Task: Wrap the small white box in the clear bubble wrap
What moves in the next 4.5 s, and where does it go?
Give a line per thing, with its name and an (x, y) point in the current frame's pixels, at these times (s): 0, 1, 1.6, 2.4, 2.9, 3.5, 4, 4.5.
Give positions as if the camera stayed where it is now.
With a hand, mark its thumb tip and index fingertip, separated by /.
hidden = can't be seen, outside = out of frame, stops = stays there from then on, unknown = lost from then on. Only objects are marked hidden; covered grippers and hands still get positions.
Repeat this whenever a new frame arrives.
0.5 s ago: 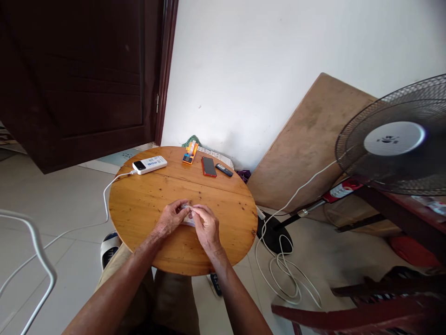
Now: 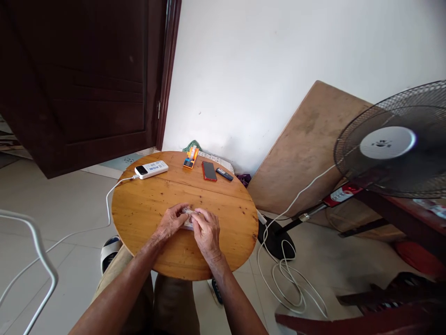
right hand: (195, 218)/(188, 214) (203, 214)/(197, 213) (200, 206)/(194, 207) (208, 202)/(202, 206) (197, 207)/(191, 211) (196, 212)/(190, 211) (195, 217)/(188, 215) (194, 225)/(189, 214)

